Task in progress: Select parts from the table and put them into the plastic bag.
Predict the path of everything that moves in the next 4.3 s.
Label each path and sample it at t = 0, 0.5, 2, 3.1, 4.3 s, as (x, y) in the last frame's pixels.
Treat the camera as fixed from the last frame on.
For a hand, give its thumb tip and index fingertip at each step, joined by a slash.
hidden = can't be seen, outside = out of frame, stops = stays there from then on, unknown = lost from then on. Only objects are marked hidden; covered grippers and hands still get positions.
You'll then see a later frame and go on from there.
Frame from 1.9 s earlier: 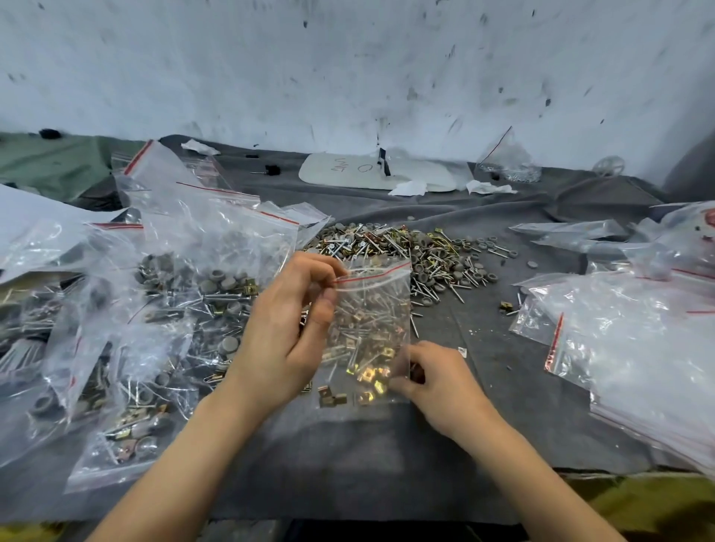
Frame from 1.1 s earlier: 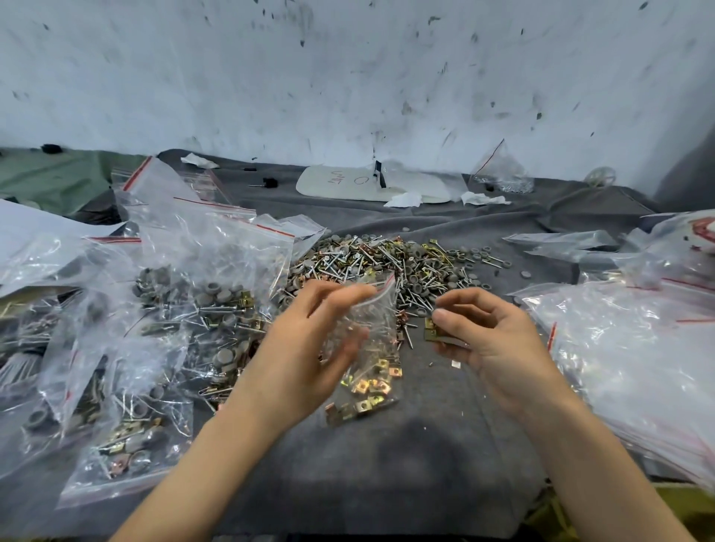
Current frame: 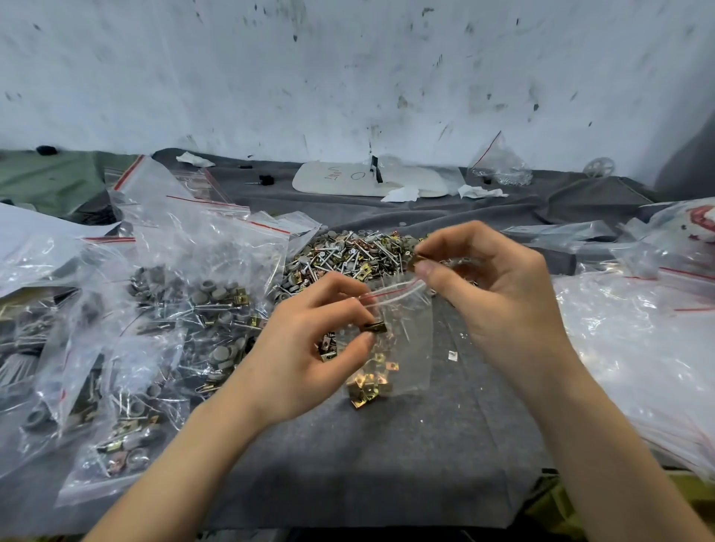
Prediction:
clear zip bag with hardware parts: (388, 341) (393, 345) (363, 329) (330, 359) (333, 351)
square brass clip nut: (374, 327) (389, 334) hidden hidden hidden
left hand: (376, 330)/(371, 333) (385, 334)/(379, 333) (344, 292)/(348, 293) (318, 321)/(326, 324) (294, 299)/(302, 298)
right hand: (410, 267)/(414, 254) (408, 275)/(404, 267) (420, 316)/(414, 302) (336, 289)/(329, 264) (385, 269)/(383, 251)

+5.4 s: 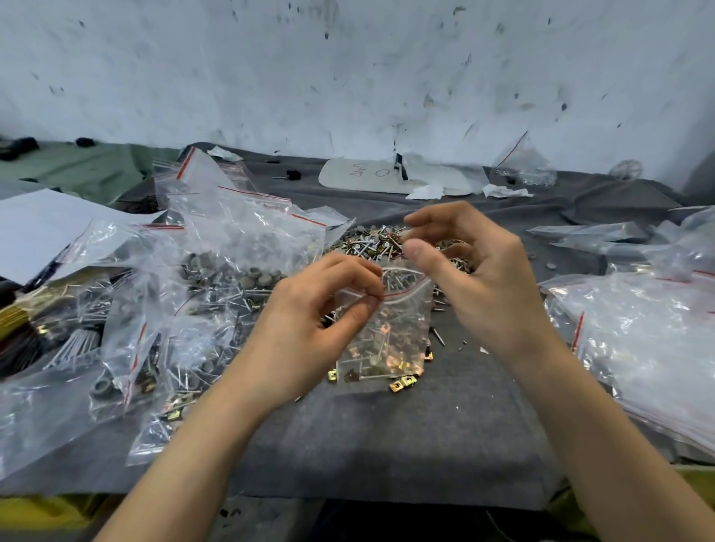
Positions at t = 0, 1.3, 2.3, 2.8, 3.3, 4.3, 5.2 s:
clear zip bag with hardware parts: (384, 327) (363, 328) (363, 326) (369, 327) (364, 326) (371, 324) (362, 322)
left hand: (376, 299)/(388, 297) (350, 300)/(357, 302) (353, 301)/(359, 301) (363, 305)/(370, 304) (357, 304)/(363, 306) (362, 299)/(367, 303) (349, 293)/(355, 297)
right hand: (399, 244)/(404, 223) (405, 288)/(406, 277) (389, 349)/(381, 344) (389, 267)/(382, 261) (397, 335)/(400, 330) (412, 242)/(406, 238) (408, 246)/(410, 241)

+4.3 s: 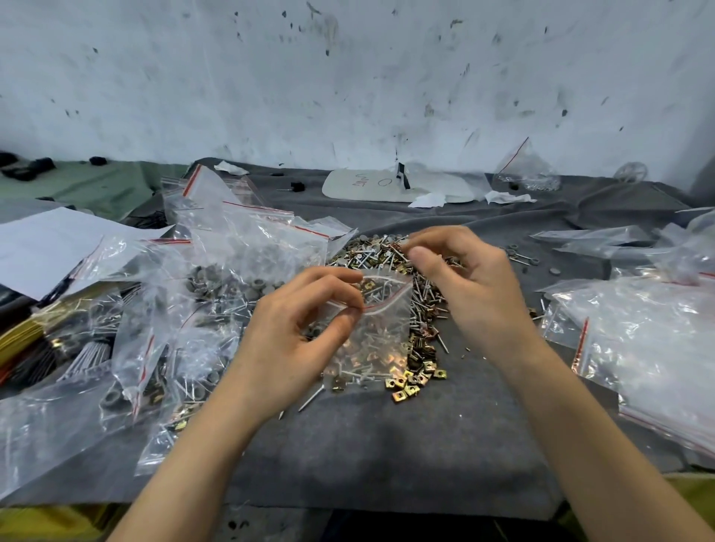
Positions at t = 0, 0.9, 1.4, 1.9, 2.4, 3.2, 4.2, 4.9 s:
clear zip bag with hardware parts: (368, 333) (359, 331) (361, 340) (350, 344) (361, 334) (362, 325) (376, 330) (385, 326)
left hand: (358, 308)/(364, 312) (346, 303)/(352, 307) (347, 313)/(352, 319) (332, 320)/(339, 324) (354, 312)/(359, 315) (358, 309)/(364, 314) (364, 314)/(369, 321) (377, 307)/(382, 313)
right hand: (407, 252)/(402, 247) (403, 255)/(405, 250) (431, 287)/(420, 283) (450, 275)/(442, 261) (446, 280)/(442, 268) (434, 239)/(437, 239) (438, 273)/(442, 273) (418, 204)/(422, 202)

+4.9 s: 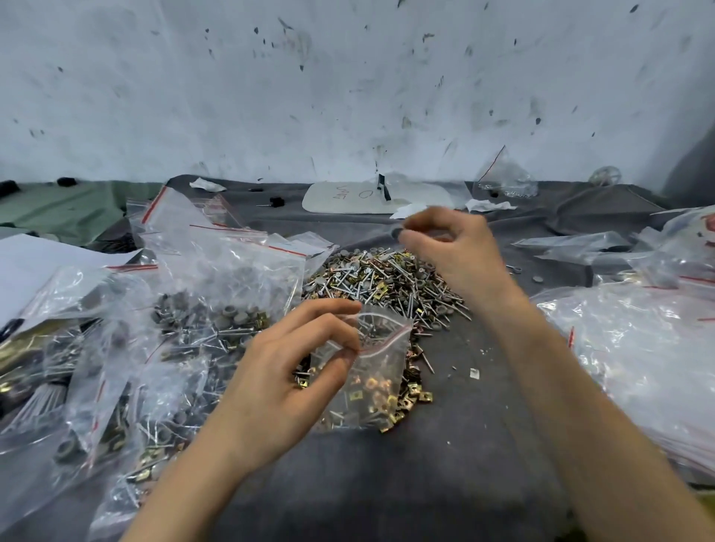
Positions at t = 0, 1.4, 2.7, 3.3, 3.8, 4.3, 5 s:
clear zip bag with hardware parts: (361, 371) (363, 393) (382, 400) (385, 403) (386, 401) (395, 400) (393, 397)
left hand: (352, 351)/(357, 356) (353, 371)/(360, 376) (311, 308)/(307, 297) (407, 345)/(408, 326) (345, 365)/(344, 352) (338, 356)/(339, 341) (344, 317)/(341, 299)
right hand: (392, 236)/(396, 234) (433, 322)/(437, 317) (408, 348)/(407, 368) (410, 344)/(407, 360) (417, 346)/(407, 367) (429, 350)/(419, 371) (422, 345)/(412, 366)

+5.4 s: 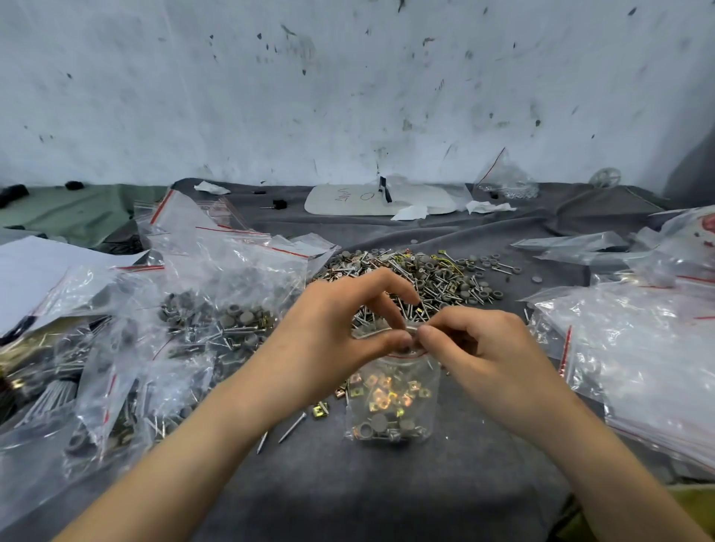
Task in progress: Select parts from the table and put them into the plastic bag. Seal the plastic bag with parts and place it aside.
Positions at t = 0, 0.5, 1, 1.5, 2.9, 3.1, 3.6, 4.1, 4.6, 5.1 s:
clear zip bag with hardware parts: (392, 387) (396, 382) (393, 382) (399, 387) (395, 392) (395, 393) (393, 396) (391, 398) (388, 398) (401, 401)
left hand: (421, 340)/(423, 301) (336, 345)/(340, 337) (391, 283)/(393, 253) (379, 344)/(377, 323) (392, 354)/(384, 354) (393, 353)/(386, 354) (407, 357)/(393, 357) (405, 355)/(397, 362) (400, 351)/(381, 363) (376, 354)/(366, 375)
right hand: (415, 327)/(414, 351) (417, 326)/(417, 349) (413, 342)/(418, 351) (435, 349)/(428, 327) (388, 361)/(393, 354) (398, 360)/(405, 357) (396, 364)/(404, 360) (413, 367)/(422, 359) (425, 363)/(439, 360) (434, 358)/(445, 352)

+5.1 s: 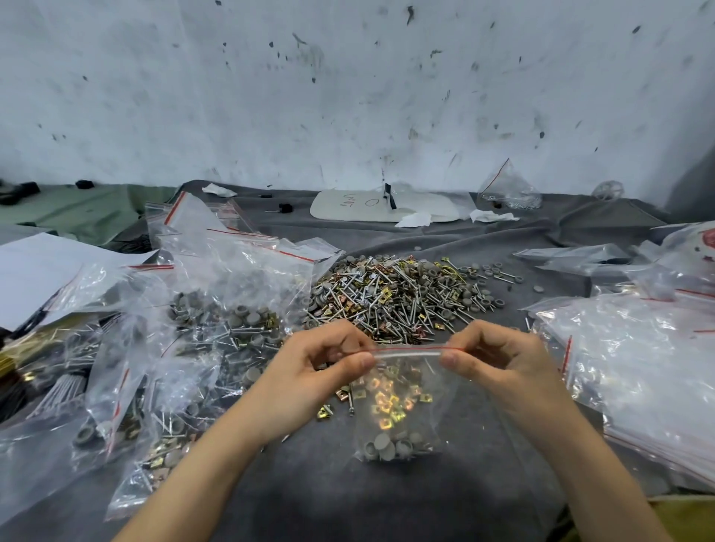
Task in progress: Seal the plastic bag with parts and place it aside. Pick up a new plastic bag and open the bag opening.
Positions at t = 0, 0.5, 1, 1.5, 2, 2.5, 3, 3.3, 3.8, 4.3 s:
clear zip bag with hardware parts: (400, 403) (395, 367) (180, 240) stops
small empty clear zip bag: hidden hidden hidden (571, 253) (446, 352) (415, 363) (405, 391) (416, 404) (416, 391) (424, 395)
empty clear plastic bag: hidden hidden hidden hidden (566, 410) (551, 417) (590, 275) hidden hidden hidden
left hand: (376, 357)/(366, 377) (370, 384)/(383, 381) (338, 295)/(318, 241) (389, 360)/(395, 329) (440, 396)/(439, 334) (367, 348)/(378, 349) (367, 346)/(393, 385) (398, 354)/(410, 394) (401, 364)/(404, 397) (420, 376)/(430, 348)
right hand: (433, 362)/(443, 357) (419, 371)/(400, 361) (537, 350)/(549, 350) (573, 316)/(588, 280) (471, 354)/(476, 340) (446, 410)/(446, 345) (587, 294)/(593, 242) (462, 336)/(465, 306) (438, 375)/(435, 361) (437, 379)/(439, 381)

